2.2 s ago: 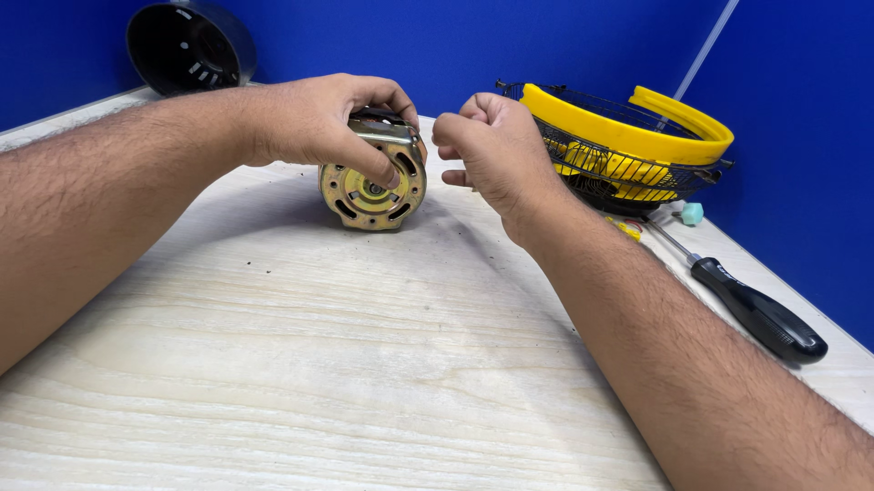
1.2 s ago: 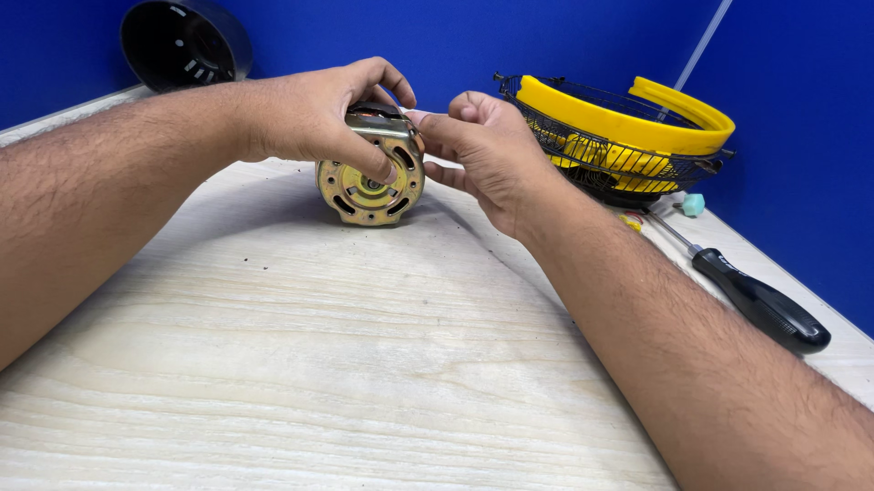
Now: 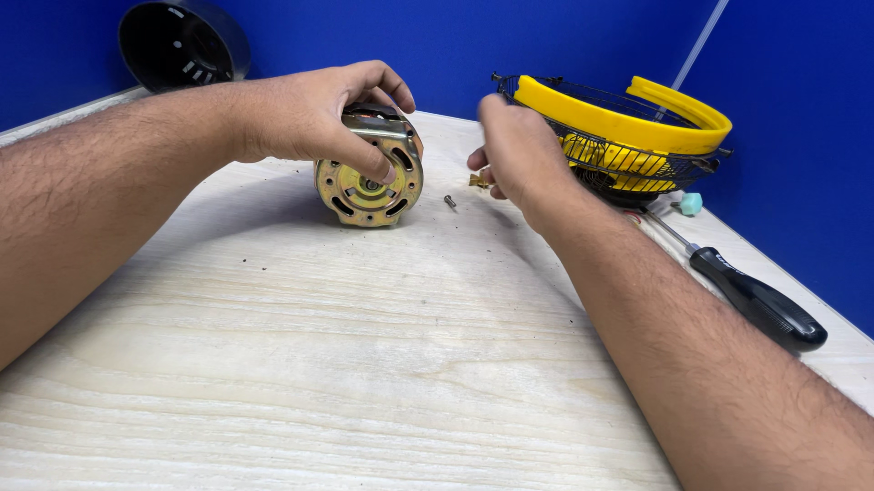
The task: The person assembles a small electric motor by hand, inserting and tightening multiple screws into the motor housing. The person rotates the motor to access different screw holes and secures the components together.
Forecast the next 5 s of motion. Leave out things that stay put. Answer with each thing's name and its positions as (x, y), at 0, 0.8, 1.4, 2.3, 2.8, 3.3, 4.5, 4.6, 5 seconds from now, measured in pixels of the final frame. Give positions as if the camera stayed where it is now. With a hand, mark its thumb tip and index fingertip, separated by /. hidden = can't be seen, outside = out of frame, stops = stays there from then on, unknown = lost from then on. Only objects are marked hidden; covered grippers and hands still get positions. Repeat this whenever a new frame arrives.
long metal screw: (449, 202) hidden hidden (456, 130) (442, 196) stops
long metal screw: hidden hidden hidden (363, 73) (406, 100) hidden (432, 128) (432, 127) hidden
left hand: (388, 181)/(404, 108) (150, 148)/(117, 138) (170, 154)/(148, 150) (350, 75)/(355, 77) (392, 92)/(381, 76) (417, 82)/(408, 74) (424, 178)/(406, 98) (423, 178)/(405, 100) (425, 179)/(410, 108)
right hand: (482, 118)/(480, 138) (446, 201)/(458, 194) (446, 199)/(456, 194) (467, 129)/(474, 130) (458, 184)/(473, 178) (430, 97)/(482, 102) (440, 116)/(466, 120) (441, 115)/(464, 124) (432, 120)/(471, 144)

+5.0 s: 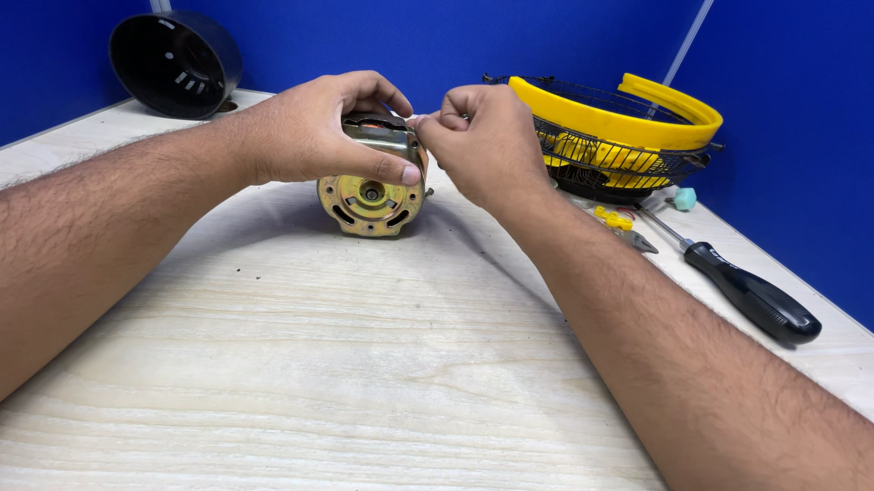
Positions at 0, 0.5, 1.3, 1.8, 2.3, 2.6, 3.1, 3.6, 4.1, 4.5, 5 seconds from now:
brass-colored electric motor: (371, 179) (374, 179) (358, 168) (361, 169) (361, 168) (360, 168) stops
left hand: (414, 182)/(398, 113) (418, 187)/(406, 136) (408, 169)/(378, 121) (338, 59)/(379, 102) (358, 87)/(376, 108) (363, 102)/(383, 111) (378, 159)/(395, 127) (374, 159)/(407, 122) (390, 150)/(399, 101) (393, 151)/(399, 101) (397, 151)/(400, 111)
right hand: (421, 123)/(460, 146) (462, 90)/(445, 122) (489, 66)/(463, 83) (440, 88)/(444, 77) (429, 127)/(433, 132) (447, 136)/(450, 142) (437, 144)/(436, 156) (427, 151)/(430, 154) (419, 134)/(415, 128) (410, 145)/(404, 136) (410, 149)/(413, 140)

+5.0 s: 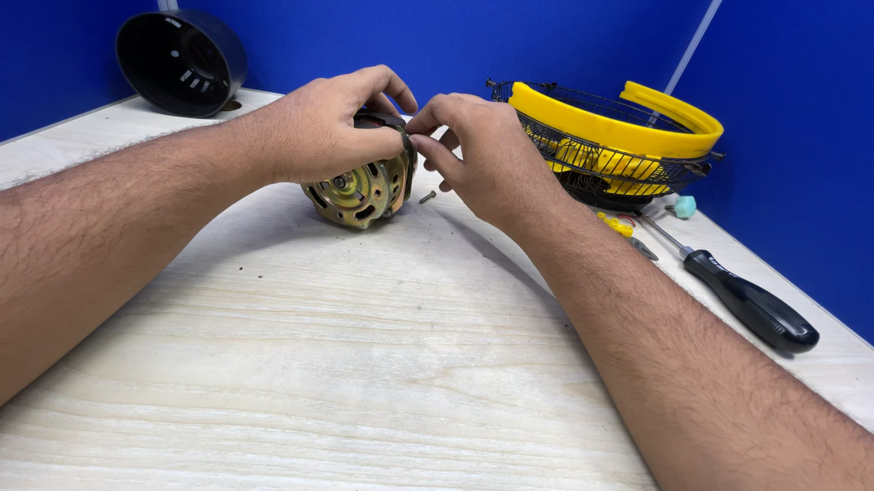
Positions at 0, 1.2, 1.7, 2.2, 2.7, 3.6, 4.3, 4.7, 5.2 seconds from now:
left hand: (399, 147)/(402, 107) (380, 83)/(379, 74) (174, 138)/(173, 131) (206, 156)/(199, 152) (201, 134)/(202, 133) (114, 156)/(131, 138) (349, 70)/(325, 58) (382, 150)/(361, 112) (369, 151)/(337, 106)
right hand: (412, 146)/(415, 137) (443, 202)/(455, 199) (447, 200)/(455, 196) (446, 200)/(452, 197) (445, 202)/(451, 199) (455, 185)/(466, 184) (460, 195)/(473, 184) (500, 208)/(513, 193) (481, 173)/(478, 165)

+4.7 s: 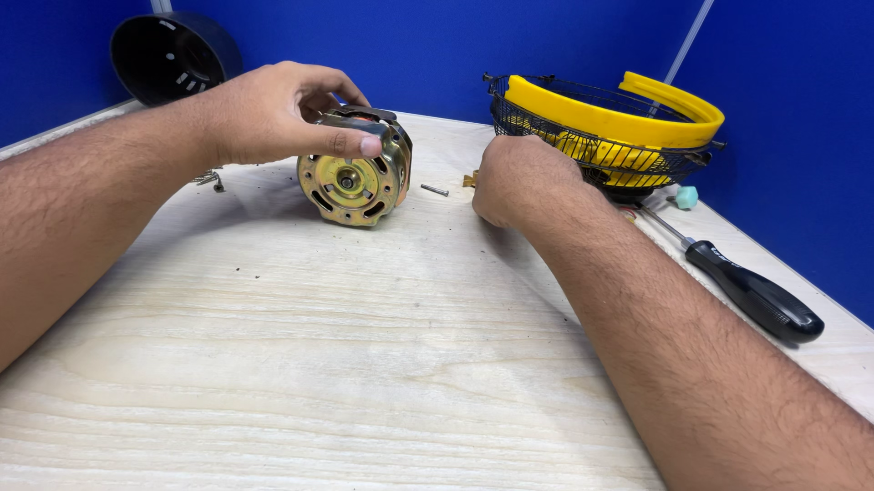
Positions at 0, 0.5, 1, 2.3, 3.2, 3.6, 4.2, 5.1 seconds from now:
brass-colored electric motor: (354, 169) (346, 168) (332, 164) (358, 165) (360, 172) (359, 174) (358, 172) (358, 167)
long metal screw: hidden hidden (389, 197) (409, 124) hidden hidden hidden hidden
left hand: (376, 150)/(356, 113) (364, 151)/(332, 107) (350, 143)/(320, 106) (373, 181)/(366, 113) (383, 184)/(391, 125) (381, 182)/(388, 133) (390, 187)/(393, 131) (396, 174)/(393, 131)
right hand: (497, 206)/(510, 191) (477, 171)/(474, 163) (450, 180)/(460, 171) (417, 118)/(425, 122) (445, 136)/(408, 133) (492, 172)/(491, 161) (472, 194)/(482, 189) (397, 136)/(406, 130)

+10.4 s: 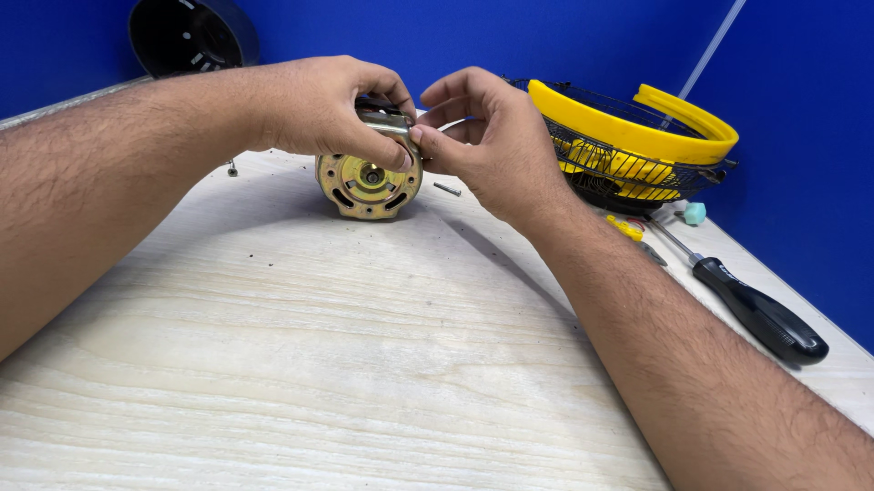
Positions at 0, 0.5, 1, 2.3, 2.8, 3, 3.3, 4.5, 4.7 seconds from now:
left hand: (408, 174)/(401, 130) (404, 174)/(401, 128) (405, 175)/(404, 129) (407, 175)/(407, 132) (406, 174)/(408, 134) (408, 174)/(410, 134) (407, 177)/(409, 134) (379, 183)/(426, 135) (377, 181)/(425, 133)
right hand: (414, 132)/(418, 124) (412, 133)/(416, 122) (424, 142)/(415, 132) (446, 144)/(425, 140) (449, 151)/(420, 129) (448, 149)/(422, 135) (449, 141)/(426, 144) (453, 147)/(428, 145) (448, 149)/(418, 144)

